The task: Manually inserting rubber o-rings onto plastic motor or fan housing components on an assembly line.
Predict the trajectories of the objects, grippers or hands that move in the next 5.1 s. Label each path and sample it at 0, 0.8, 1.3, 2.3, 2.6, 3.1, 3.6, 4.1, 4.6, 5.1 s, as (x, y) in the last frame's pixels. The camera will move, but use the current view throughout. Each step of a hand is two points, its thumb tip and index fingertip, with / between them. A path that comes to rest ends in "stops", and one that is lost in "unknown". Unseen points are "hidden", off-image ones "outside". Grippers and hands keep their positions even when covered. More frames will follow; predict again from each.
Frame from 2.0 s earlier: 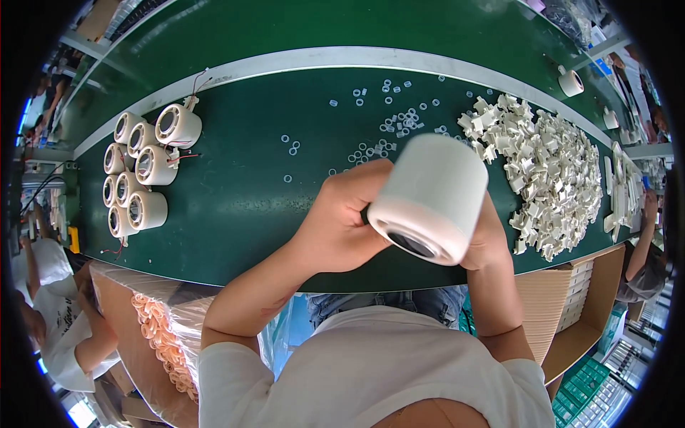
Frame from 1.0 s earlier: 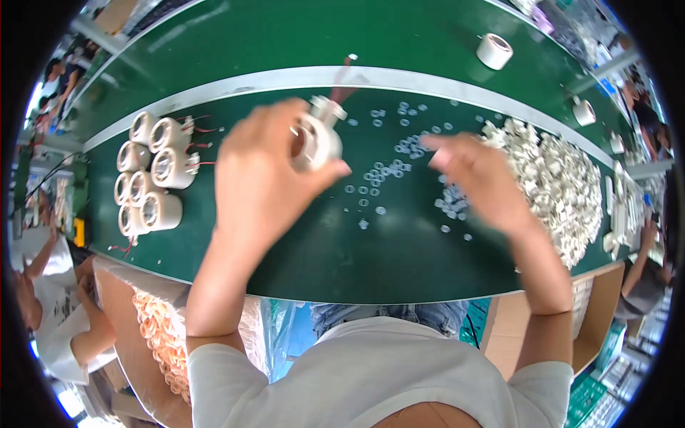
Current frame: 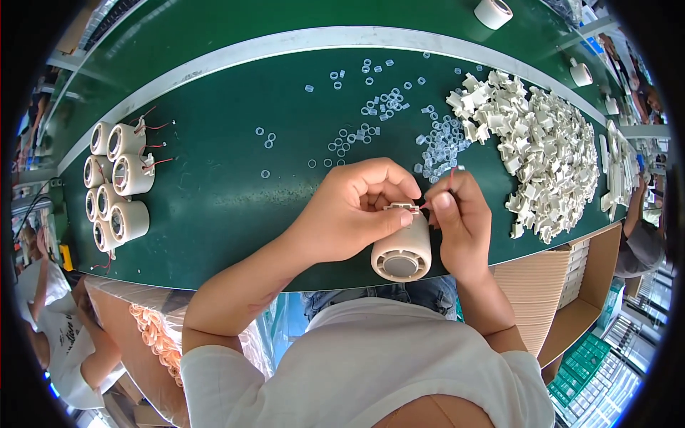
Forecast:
white cylindrical fan housing with wires: (401, 248) (405, 256) (397, 252) (423, 245) (421, 250) (374, 145) (417, 189) (476, 3) (497, 12) (497, 12)
white cylindrical fan housing with wires: (130, 219) (130, 219) (130, 219) (130, 219) (130, 219) (130, 219) (130, 219) (137, 208) (241, 225) (421, 260)
small white plastic cover: hidden hidden (418, 222) (388, 243) (391, 245) (405, 199) hidden hidden hidden hidden
left hand: (407, 218)/(415, 199) (396, 229)/(415, 218) (382, 219)/(405, 210) (386, 250)/(388, 237) (386, 250)/(385, 242) (389, 208)/(393, 178) (392, 225)/(399, 191) (142, 206)/(111, 196) (262, 233)/(223, 216) (421, 249)/(423, 223)
right hand: (428, 197)/(426, 196) (485, 158)/(483, 140) (428, 225)/(432, 205) (438, 122)/(432, 111) (442, 141)/(441, 132) (412, 222)/(418, 206) (418, 189)/(441, 148) (470, 3)/outside (444, 157)/(429, 139) (437, 212)/(433, 209)

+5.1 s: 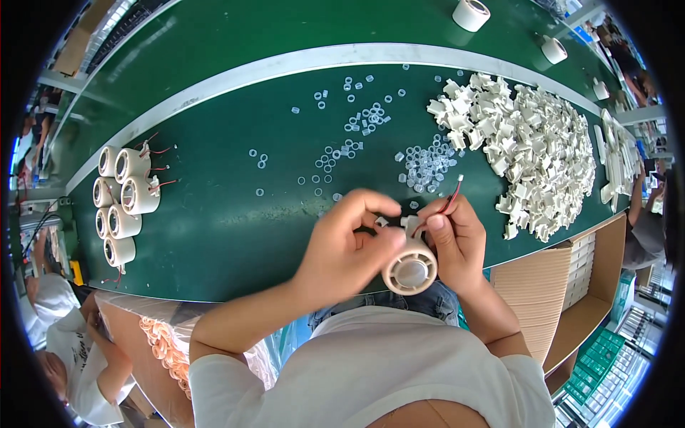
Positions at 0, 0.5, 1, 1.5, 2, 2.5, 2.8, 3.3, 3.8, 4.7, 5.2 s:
white cylindrical fan housing with wires: (410, 265) (397, 255) (398, 260) (394, 259) (395, 257) (400, 257) (403, 253) (421, 256) (367, 169) (373, 121) (455, 18)
white cylindrical fan housing with wires: (140, 195) (140, 195) (140, 195) (140, 195) (140, 195) (140, 195) (140, 195) (140, 195) (140, 195) (140, 195) (156, 207)
small white plastic cover: hidden hidden hidden (479, 153) (464, 186) (395, 225) (393, 226) (390, 258) (401, 216) hidden hidden
left hand: (406, 254)/(405, 229) (400, 229)/(409, 209) (394, 236)/(407, 223) (387, 233)/(405, 222) (388, 229)/(403, 217) (385, 233)/(403, 216) (385, 239)/(400, 217) (382, 261)/(389, 251) (388, 226)/(396, 198) (278, 200)/(261, 146) (173, 222)/(144, 187)
right hand: (423, 218)/(419, 216) (436, 209)/(428, 210) (482, 155)/(482, 131) (482, 162)/(479, 140) (459, 194)/(461, 170) (420, 226)/(407, 219) (427, 219)/(408, 206) (450, 201)/(451, 192) (419, 228)/(425, 221) (383, 154)/(374, 73) (439, 36)/(441, 1)

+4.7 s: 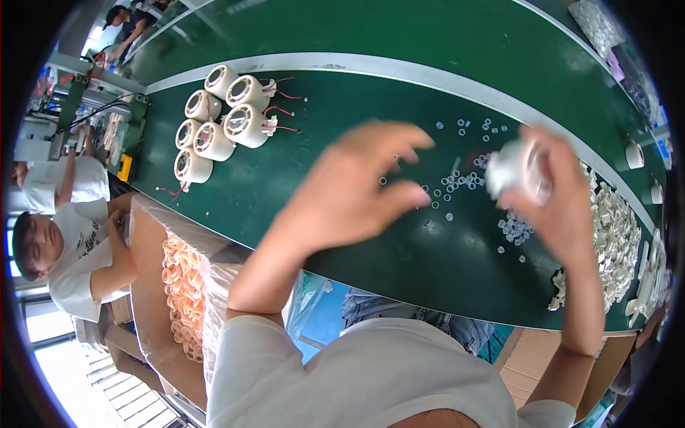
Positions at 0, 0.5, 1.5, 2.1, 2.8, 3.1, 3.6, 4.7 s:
white cylindrical fan housing with wires: (521, 172) (585, 108) (649, 191) stops
white cylindrical fan housing with wires: (246, 126) (260, 144) (481, 295) (480, 291) (476, 285) (478, 281) (489, 284) (521, 224)
small white plastic cover: hidden hidden hidden hidden hidden (512, 262) (481, 254) hidden
left hand: (413, 196)/(420, 143) (269, 166)/(258, 119) (492, 274)/(491, 263) (481, 272)/(493, 267) (478, 261)/(488, 254) (475, 253)/(489, 251) (472, 258)/(495, 251) (490, 270)/(495, 254)
right hand: (503, 198)/(524, 130) (566, 116)/(577, 87) (508, 254)/(506, 257) (496, 246)/(499, 246) (553, 217)/(558, 210) (517, 260)/(521, 249) (495, 263)/(495, 251) (557, 249)/(563, 239)

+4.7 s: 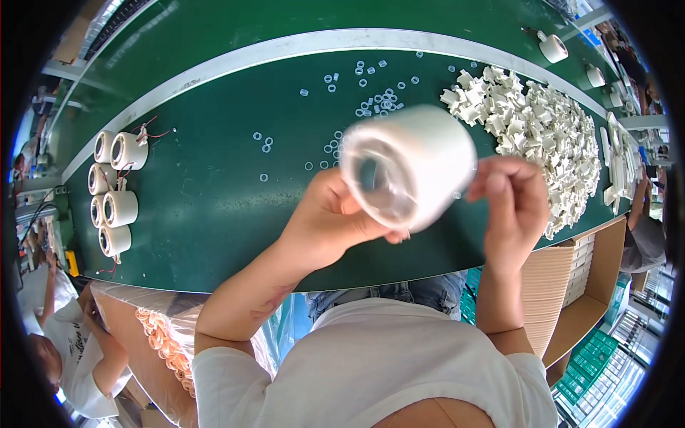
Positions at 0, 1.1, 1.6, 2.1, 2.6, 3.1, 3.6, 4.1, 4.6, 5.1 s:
white cylindrical fan housing with wires: (408, 169) (409, 82) (487, 13) (546, 50) stops
white cylindrical fan housing with wires: (128, 151) (128, 151) (143, 145) (339, 177) (417, 267) (412, 258) (415, 261) (416, 269) (411, 255) (411, 254)
small white plastic cover: hidden hidden hidden hidden hidden hidden hidden hidden (516, 214) (432, 224)
left hand: (407, 228)/(409, 208) (281, 168)/(268, 111) (158, 151)/(144, 125) (343, 195)/(329, 143) (423, 234)/(418, 225) (415, 231)/(425, 214) (417, 237)/(427, 216) (415, 244)/(428, 233) (401, 227)/(416, 216) (398, 224)/(417, 212)
right hand: (489, 172)/(493, 159) (410, 117)/(410, 35) (469, 30)/(474, 6) (411, 212)/(403, 182) (434, 198)/(428, 209) (435, 200)/(434, 207) (445, 206)/(447, 215) (443, 201)/(444, 193) (509, 201)/(508, 183) (440, 228)/(435, 216)

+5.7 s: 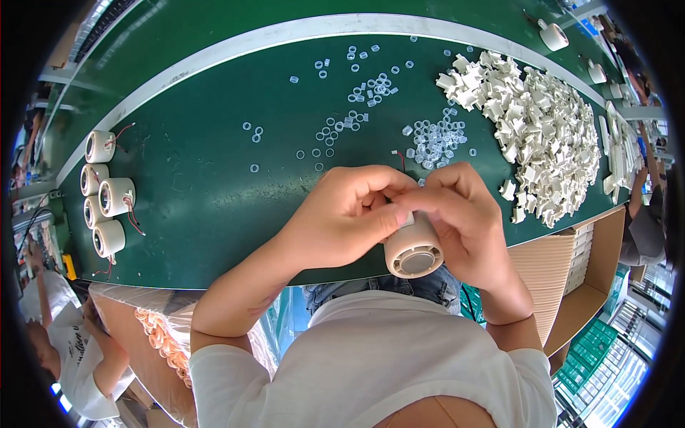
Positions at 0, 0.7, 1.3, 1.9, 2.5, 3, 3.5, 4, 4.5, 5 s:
white cylindrical fan housing with wires: (413, 246) (437, 249) (398, 164) (365, 182) outside (522, 9) stops
white cylindrical fan housing with wires: (117, 197) (117, 197) (117, 197) (117, 197) (133, 175) (442, 243) (405, 257) (406, 265) (399, 253) (402, 250)
small white plastic cover: (406, 217) (403, 243) (392, 221) (376, 192) hidden hidden hidden hidden hidden hidden
small white plastic cover: hidden hidden hidden hidden hidden hidden (510, 190) (510, 190) (504, 187) (413, 213)
left hand: (397, 221)/(411, 204) (394, 251)/(404, 235) (400, 219)/(402, 177) (341, 214)/(348, 160) (147, 181)/(132, 161) (413, 284)/(416, 286) (408, 226)/(414, 209) (405, 241)/(418, 232) (394, 224)/(411, 212) (386, 216)/(408, 202)
right hand: (426, 214)/(409, 203) (481, 163)/(484, 155) (420, 223)/(430, 208) (406, 193)/(388, 117) (459, 2)/outside (419, 200)/(418, 212) (435, 201)/(433, 205) (435, 208)/(437, 195) (501, 199)/(502, 180) (419, 224)/(426, 208)

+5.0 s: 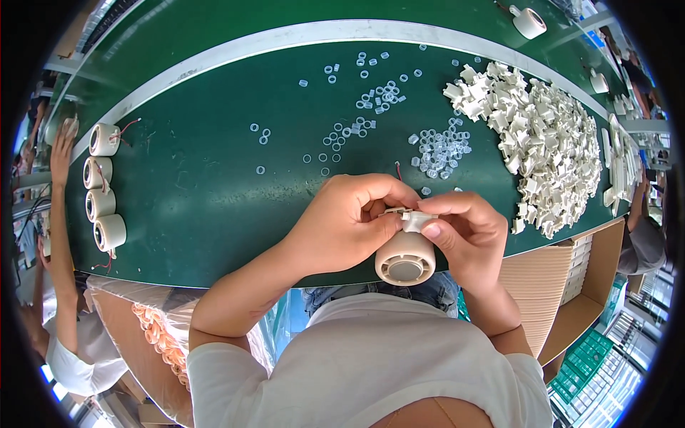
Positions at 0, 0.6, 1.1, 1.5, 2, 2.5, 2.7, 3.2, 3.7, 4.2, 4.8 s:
white cylindrical fan housing with wires: (405, 256) (411, 249) (433, 250) (414, 169) (395, 165) (387, 270) (389, 43) (488, 3) (503, 2) (503, 2) hidden
white cylindrical fan housing with wires: (109, 232) (109, 232) (109, 232) (109, 232) (109, 232) (109, 232) (109, 232) (117, 226) (445, 240) (412, 269) (415, 269)
small white plastic cover: (417, 220) (401, 220) (399, 245) hidden hidden hidden hidden hidden hidden hidden hidden
left hand: (389, 221)/(411, 209) (396, 227)/(409, 214) (392, 246)/(396, 240) (407, 232)/(416, 197) (398, 210)/(400, 175) (383, 249)/(387, 221) (232, 157)/(202, 128) (126, 221)/(107, 222) (413, 263)/(446, 257) (418, 235)/(420, 219) (416, 248)/(430, 237)
right hand: (422, 231)/(429, 216) (432, 210)/(411, 202) (474, 140)/(474, 126) (476, 175)/(483, 159) (418, 224)/(424, 196) (407, 220)/(415, 159) (398, 86)/(400, 17) outside (456, 211)/(449, 202) (438, 218)/(437, 217) (431, 217)/(430, 219)

